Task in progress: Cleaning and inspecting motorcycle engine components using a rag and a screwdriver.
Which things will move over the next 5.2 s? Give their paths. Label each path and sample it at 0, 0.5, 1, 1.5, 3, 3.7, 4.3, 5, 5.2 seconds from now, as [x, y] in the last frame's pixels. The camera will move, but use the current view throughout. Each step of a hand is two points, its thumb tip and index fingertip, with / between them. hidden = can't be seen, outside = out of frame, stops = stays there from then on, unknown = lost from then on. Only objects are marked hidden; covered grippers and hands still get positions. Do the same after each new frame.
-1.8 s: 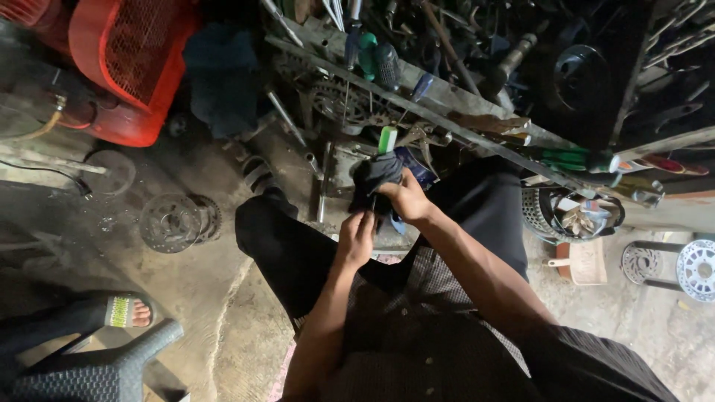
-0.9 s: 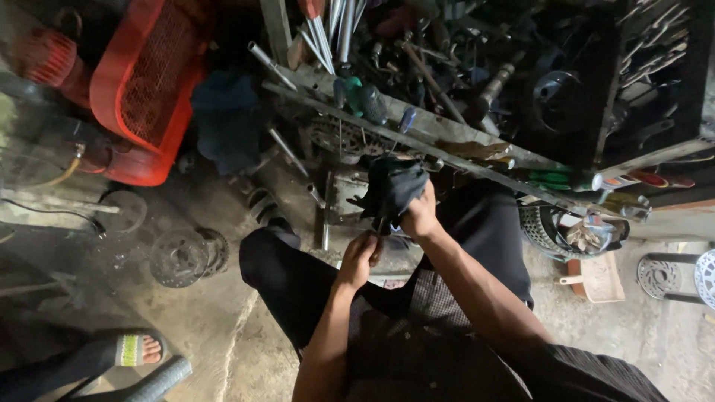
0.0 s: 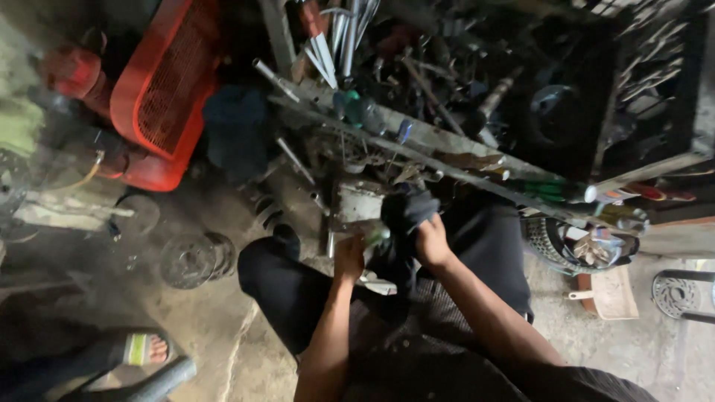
green-handled screwdriver: [371, 239] hidden hidden hidden [359, 233] [355, 224] [348, 217] [349, 206] [358, 212]
dark blue-black rag: [404, 221] [400, 194] [361, 217] [379, 209] [374, 213] [369, 218] [366, 221] [363, 213] [373, 213]
left hand: [361, 234]/[365, 250] [359, 237]/[362, 236] [363, 240]/[364, 238] [369, 243]/[365, 246] [355, 242]/[360, 239] [353, 244]/[355, 259] [351, 238]/[354, 252] [347, 237]/[349, 247] [356, 241]/[358, 254]
right hand: [407, 218]/[404, 217] [410, 197]/[433, 167] [356, 231]/[373, 191] [387, 207]/[400, 176] [372, 206]/[368, 200] [379, 200]/[364, 203] [367, 211]/[360, 206] [366, 200]/[363, 194] [376, 204]/[356, 194]

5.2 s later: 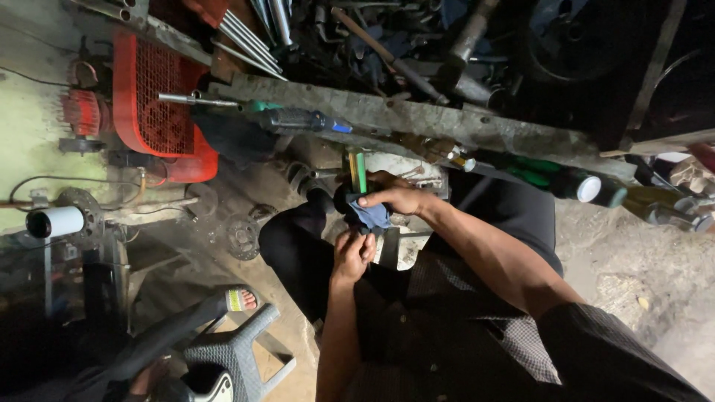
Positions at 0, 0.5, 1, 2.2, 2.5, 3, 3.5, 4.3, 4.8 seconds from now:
green-handled screwdriver: [361, 197] [356, 189] [357, 195] [372, 214] [366, 216] [364, 221] [363, 222] stops
dark blue-black rag: [364, 209] [360, 202] [361, 209] [372, 181] [363, 199] [359, 197] [368, 195] [363, 196] [357, 199]
left hand: [362, 231]/[367, 244] [362, 224]/[360, 222] [359, 234]/[368, 237] [370, 241]/[380, 250] [361, 250]/[366, 254] [363, 254]/[373, 259] [369, 256]/[359, 249] [353, 256]/[358, 260] [361, 260]/[369, 272]
right hand: [360, 204]/[346, 186] [353, 193]/[366, 167] [359, 202]/[356, 193] [388, 157]/[381, 156] [359, 186]/[372, 168] [353, 209]/[361, 172] [364, 197]/[358, 197] [382, 169]/[355, 180] [376, 171]/[354, 183]

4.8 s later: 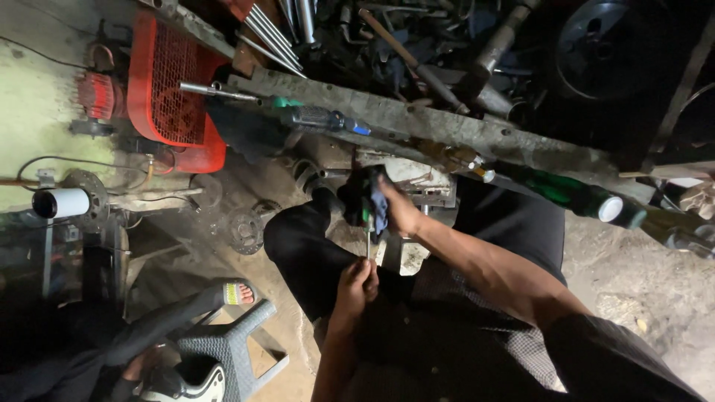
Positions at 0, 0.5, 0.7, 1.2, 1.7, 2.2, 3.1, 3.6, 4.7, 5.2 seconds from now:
green-handled screwdriver: [368, 223] [365, 225] [361, 204] [355, 217] [361, 217] [362, 197] [361, 199] [357, 194] [363, 215] [370, 213]
dark blue-black rag: [366, 198] [361, 213] [363, 214] [372, 191] [371, 209] [364, 213] [365, 201] [368, 191] [363, 191] [372, 183]
left hand: [367, 259]/[373, 272] [365, 259]/[373, 271] [358, 245]/[363, 246] [340, 247]/[344, 251] [350, 238]/[354, 254] [361, 232]/[370, 245] [363, 241]/[371, 242] [360, 234]/[366, 236] [365, 241]/[377, 256] [364, 248]/[374, 262]
right hand: [389, 171]/[365, 181] [367, 195]/[358, 205] [357, 204]/[368, 211] [366, 176]/[370, 160] [378, 181]/[361, 192] [360, 208]/[360, 217] [357, 208]/[358, 187] [356, 200]/[366, 184] [374, 166]/[381, 172] [377, 163]/[387, 162]

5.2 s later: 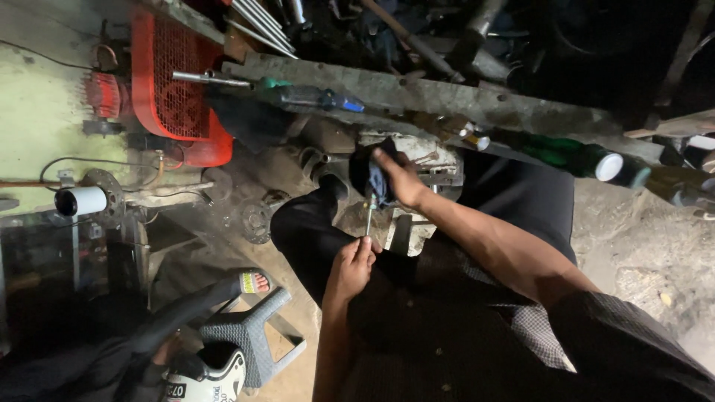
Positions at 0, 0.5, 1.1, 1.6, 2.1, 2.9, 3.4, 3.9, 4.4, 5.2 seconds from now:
green-handled screwdriver: [372, 203] [378, 192] [387, 200] [388, 202] [395, 207] [378, 206] [389, 193] [411, 178] [395, 185] [377, 183]
dark blue-black rag: [373, 173] [374, 195] [396, 175] [396, 197] [390, 220] [376, 230] [372, 232] [392, 219] [396, 222] [382, 235]
left hand: [368, 237]/[378, 251] [371, 230]/[383, 247] [369, 227]/[375, 225] [370, 237]/[381, 235] [373, 254]/[385, 257] [372, 245]/[378, 256] [382, 237]/[393, 233] [391, 246]/[399, 261] [389, 244]/[401, 262] [387, 254]/[389, 243]
right hand: [376, 152]/[388, 152] [382, 175]/[372, 180] [422, 143]/[397, 144] [415, 168]/[405, 158] [387, 215]/[388, 206] [370, 222]/[371, 210] [363, 230]/[363, 210] [390, 213]/[384, 197] [409, 193]/[395, 202] [385, 197]/[377, 189]

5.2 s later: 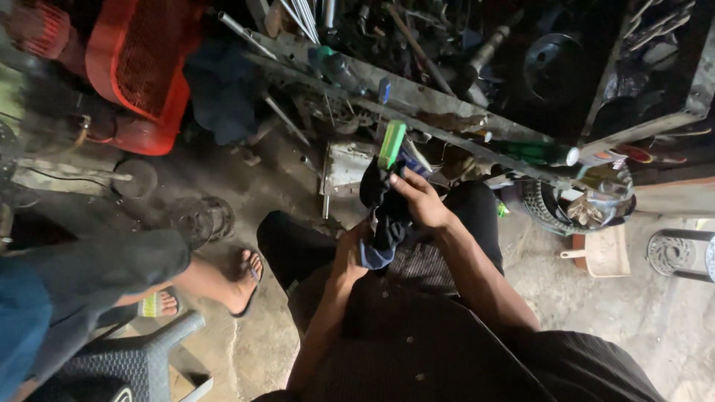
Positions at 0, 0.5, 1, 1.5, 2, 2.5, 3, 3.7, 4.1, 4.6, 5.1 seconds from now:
green-handled screwdriver: [385, 170] [412, 196] [408, 173] [402, 191] [419, 188] [417, 193] [434, 187] [408, 177] [410, 216] [407, 207] [403, 192]
dark blue-black rag: [383, 214] [389, 220] [394, 192] [397, 209] [407, 202] [402, 208] [407, 199] [395, 196] [425, 178] [424, 178] [408, 179]
left hand: [380, 235]/[380, 228] [385, 248]/[376, 271] [379, 225]/[378, 216] [386, 236]/[390, 210] [392, 229]/[380, 220] [379, 228]/[381, 221] [394, 234]/[386, 232] [381, 231]/[379, 222] [387, 235]/[385, 236] [387, 238]/[388, 239] [379, 237]/[380, 238]
right hand: [397, 179]/[384, 176] [408, 207]/[383, 175] [410, 171]/[398, 166] [393, 220]/[396, 184] [408, 203]/[414, 192] [419, 201]/[409, 194] [427, 182]/[421, 191] [382, 210]/[408, 177] [432, 172]/[448, 147] [428, 162]/[429, 152] [415, 171]/[418, 139]

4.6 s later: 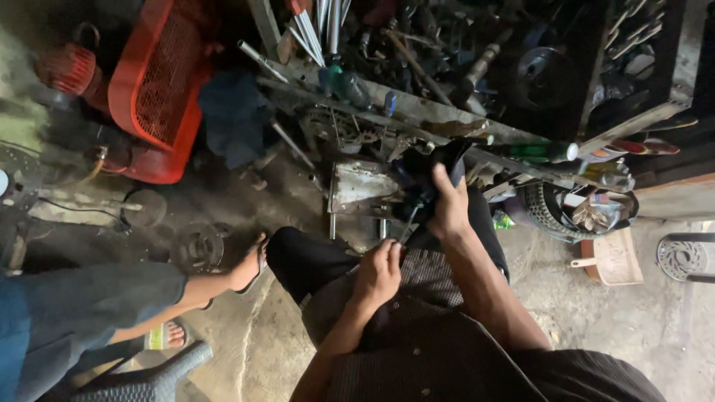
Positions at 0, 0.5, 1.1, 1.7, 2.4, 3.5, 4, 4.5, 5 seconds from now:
green-handled screwdriver: [416, 212] [410, 197] [394, 198] [379, 213] [357, 203] [368, 222] [369, 254] [373, 194] [383, 212]
dark blue-black rag: [430, 181] [415, 183] [396, 192] [425, 178] [400, 187] [393, 192] [382, 204] [381, 215] [395, 224]
left hand: [399, 243]/[400, 245] [391, 242]/[392, 244] [389, 225]/[378, 215] [373, 227]/[367, 223] [353, 220]/[338, 210] [351, 228]/[354, 241] [363, 228]/[366, 220] [369, 245]/[373, 247] [356, 195]/[355, 176]
right hand: [433, 165]/[432, 157] [421, 175]/[421, 146] [396, 197]/[414, 160] [443, 170]/[447, 140] [392, 192]/[424, 148] [388, 184]/[387, 186] [376, 208]/[374, 194] [373, 219]/[378, 197] [382, 232]/[384, 202]

